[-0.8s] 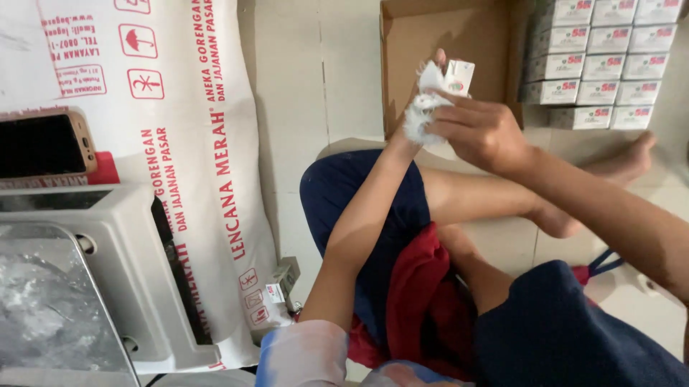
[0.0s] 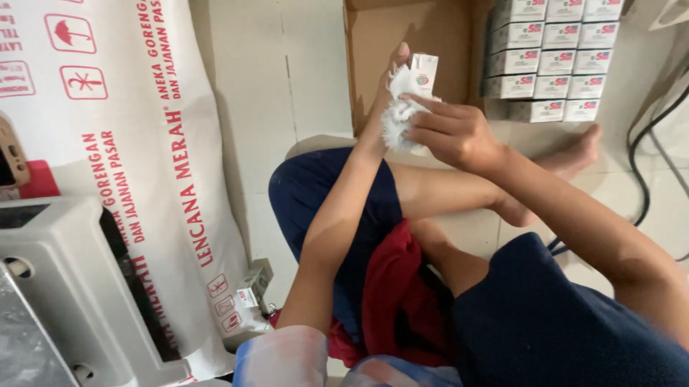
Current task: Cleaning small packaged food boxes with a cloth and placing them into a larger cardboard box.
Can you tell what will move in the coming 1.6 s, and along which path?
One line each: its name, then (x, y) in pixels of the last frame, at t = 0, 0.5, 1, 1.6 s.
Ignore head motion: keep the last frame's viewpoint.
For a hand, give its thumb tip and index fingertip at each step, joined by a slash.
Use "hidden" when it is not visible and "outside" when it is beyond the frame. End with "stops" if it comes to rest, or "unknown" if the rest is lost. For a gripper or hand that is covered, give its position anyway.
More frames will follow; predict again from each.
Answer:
small white food box: (422, 82) (421, 103) (429, 105) (407, 109)
white cloth: (401, 110) (430, 79) (439, 64) (403, 83)
left hand: (415, 44)/(430, 38) (410, 53)/(434, 64) (421, 57)/(440, 48) (389, 57)/(413, 59)
right hand: (411, 131)/(408, 139) (443, 95)/(431, 108) (450, 87)/(438, 97) (413, 111)/(406, 111)

